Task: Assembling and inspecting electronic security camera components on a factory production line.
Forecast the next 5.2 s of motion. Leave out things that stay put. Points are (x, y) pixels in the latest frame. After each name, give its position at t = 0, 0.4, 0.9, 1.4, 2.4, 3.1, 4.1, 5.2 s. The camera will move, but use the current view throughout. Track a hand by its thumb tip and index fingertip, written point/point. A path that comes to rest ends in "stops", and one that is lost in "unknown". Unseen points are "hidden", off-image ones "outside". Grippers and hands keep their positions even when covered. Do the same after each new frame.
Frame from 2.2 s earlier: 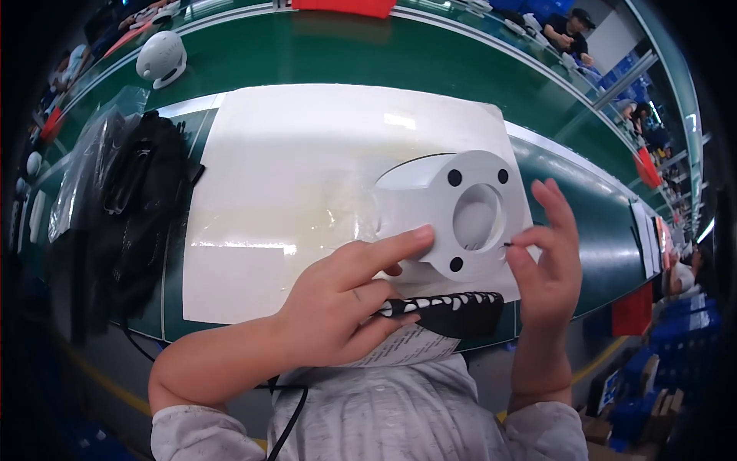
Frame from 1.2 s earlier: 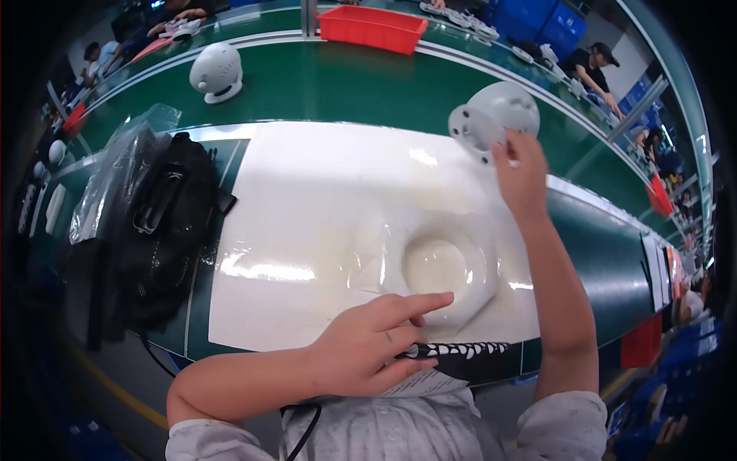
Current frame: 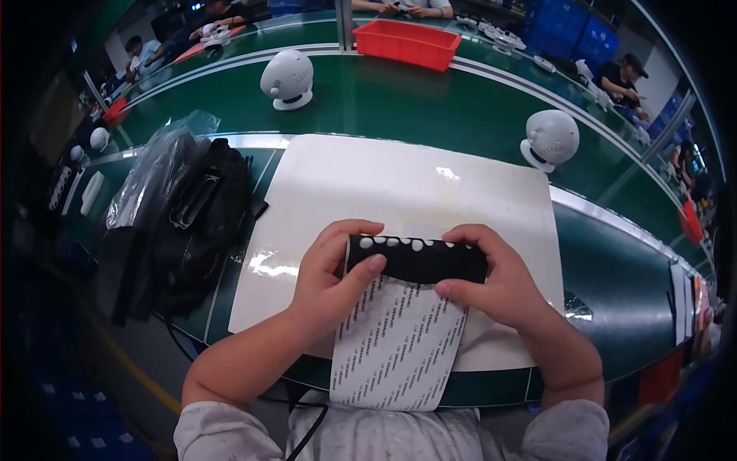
white round camera unit: (287, 78) (287, 78) (287, 78) (287, 78) (368, 74) (460, 297) (477, 285) (474, 284)
black adhesive pad sheet with white backing: (409, 282) (409, 286) (410, 286) (407, 314) (392, 298) (436, 394) (429, 360) (437, 376)
left hand: (377, 263)/(379, 242) (390, 284)/(390, 261) (385, 286)/(385, 265) (398, 311)/(409, 287) (386, 301)/(397, 277) (408, 397)/(438, 383) (400, 360)/(414, 345) (405, 380)/(432, 366)
right hand: (444, 292)/(445, 245) (451, 284)/(449, 256) (455, 281)/(456, 253) (478, 201)/(441, 169) (369, 119)/(364, 97) (535, 260)/(520, 248) (477, 377)/(489, 375) (532, 303)/(533, 293)

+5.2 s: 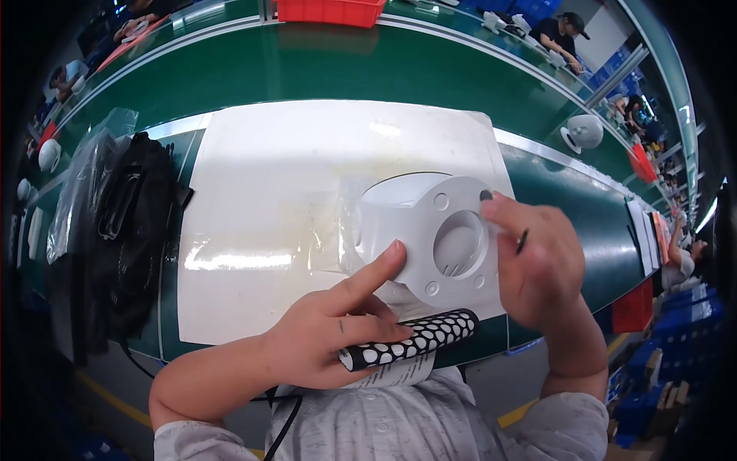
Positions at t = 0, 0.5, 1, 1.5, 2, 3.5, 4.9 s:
white round camera unit: (428, 234) (414, 231) (417, 232) stops
black adhesive pad sheet with white backing: (409, 343) (404, 340) (406, 340) (402, 341) (396, 334) stops
small black rubber foot pad: hidden (452, 117) (469, 128) (452, 278) (433, 286) (448, 289) (427, 284)
left hand: (374, 355)/(400, 334) (372, 351)/(394, 332) (373, 350)/(398, 329) (371, 350)/(393, 329) (377, 338)/(387, 321) stops
right hand: (499, 246)/(506, 232) (458, 211)/(464, 127) (459, 204)/(469, 138) (462, 274)/(463, 271) (433, 335)/(448, 286) (455, 293)/(456, 281) (426, 339)/(423, 339)

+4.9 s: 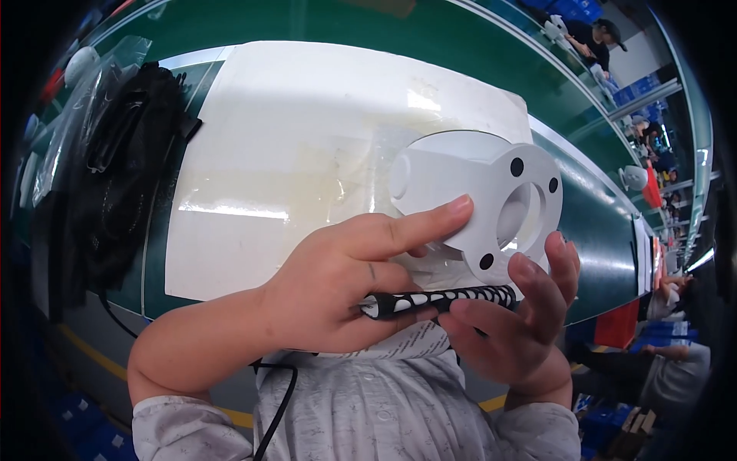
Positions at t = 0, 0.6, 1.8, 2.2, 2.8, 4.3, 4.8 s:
white round camera unit: (474, 202) (484, 208) (484, 208) (482, 205) (493, 209) (500, 43) (560, 55)
black adhesive pad sheet with white backing: (432, 308) (438, 329) (433, 315) (424, 304) (429, 306) (421, 284) (417, 290)
left hand: (405, 311)/(418, 296) (410, 340)/(403, 318) (394, 320)/(407, 303) (397, 296)/(407, 283) (395, 301)/(420, 284) (402, 280)/(413, 252) (391, 289)/(401, 259)
right hand: (456, 318)/(460, 318) (466, 349)/(521, 310) (520, 272)/(528, 267) (520, 268)/(522, 263) (509, 289)/(527, 255) (474, 72)/(477, 66) (517, 158)/(508, 147)

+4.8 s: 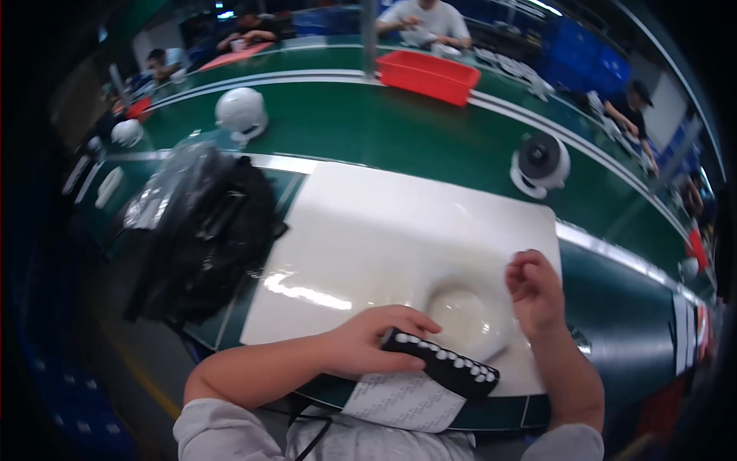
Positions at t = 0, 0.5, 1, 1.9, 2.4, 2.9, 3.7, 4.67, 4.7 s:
right hand: (526, 269)/(520, 260) (499, 296)/(496, 290) (498, 298)/(497, 287) (492, 290)/(491, 282) (483, 305)/(485, 269) (479, 318)/(483, 253) (489, 322)/(486, 254) (496, 328)/(487, 255) (496, 328)/(487, 255)

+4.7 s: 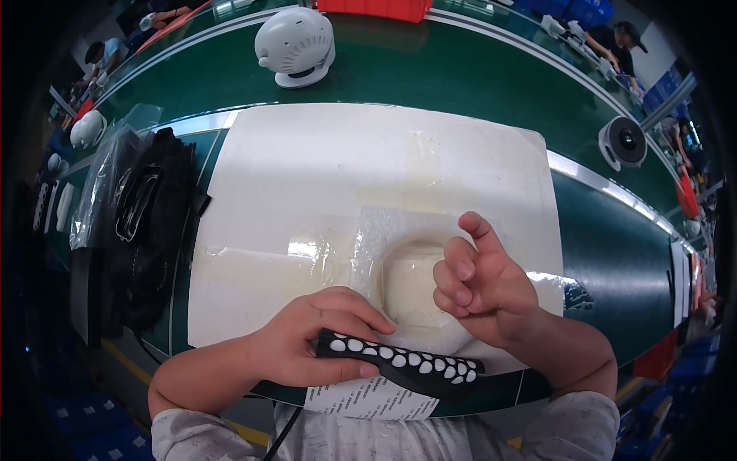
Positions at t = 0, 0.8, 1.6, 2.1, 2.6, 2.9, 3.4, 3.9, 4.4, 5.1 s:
white round camera unit: (295, 46) (295, 46) (295, 46) (295, 46) (421, 77) (349, 398) (413, 425) (456, 77) (493, 67) (580, 112)
black adhesive pad sheet with white backing: (394, 368) (393, 367) (396, 369) (388, 367) (389, 365) (390, 391) (396, 384) (399, 385) (402, 385) (387, 336)
left hand: (365, 371)/(378, 347) (362, 370)/(377, 347) (365, 373)/(381, 351) (375, 364)/(388, 341) (377, 360)/(387, 338) (371, 388)/(377, 374) (371, 381)/(376, 370) (376, 383)/(386, 370) (380, 386)/(388, 367) (367, 323)/(364, 303)
right hand: (474, 313)/(458, 210) (468, 277)/(459, 224) (496, 272)/(482, 283) (382, 107)/(386, 96) (445, 95)/(454, 80) (529, 263)/(522, 239) (523, 300)/(506, 255) (467, 97)/(470, 86) (490, 112)/(490, 104) (448, 378)/(459, 294)

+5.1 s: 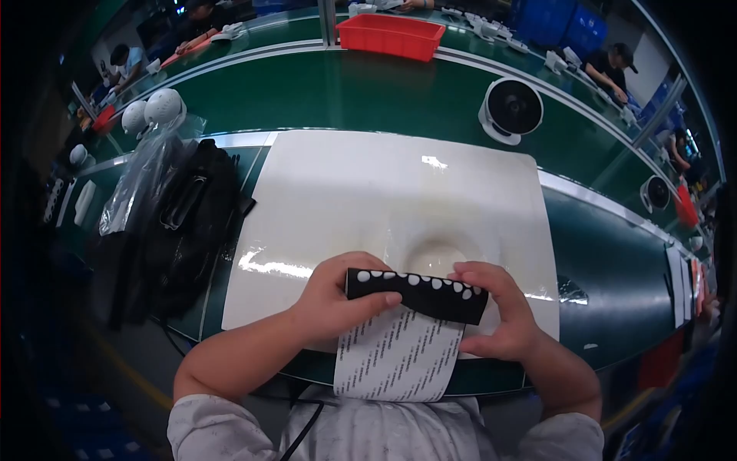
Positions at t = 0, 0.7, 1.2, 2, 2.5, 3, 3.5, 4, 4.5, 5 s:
black adhesive pad sheet with white backing: (409, 311) (417, 301) (421, 302) (425, 298) (433, 285) (435, 288) (436, 288) (441, 282) (433, 284) (422, 284)
left hand: (391, 301)/(389, 286) (404, 300)/(402, 274) (406, 300)/(406, 272) (411, 293)/(412, 254) (423, 275)/(427, 238) (424, 282)/(427, 250) (423, 279)/(426, 250) (430, 257)/(423, 230) (406, 228)/(416, 212) (403, 261)/(404, 242)
right hand: (462, 346)/(466, 272) (459, 301)/(464, 271) (463, 296)/(472, 264) (468, 289)/(474, 261) (476, 270)/(482, 246) (478, 276)/(482, 247) (477, 275)/(480, 245) (534, 280)/(533, 235) (451, 390)/(448, 381) (453, 360)/(448, 347)

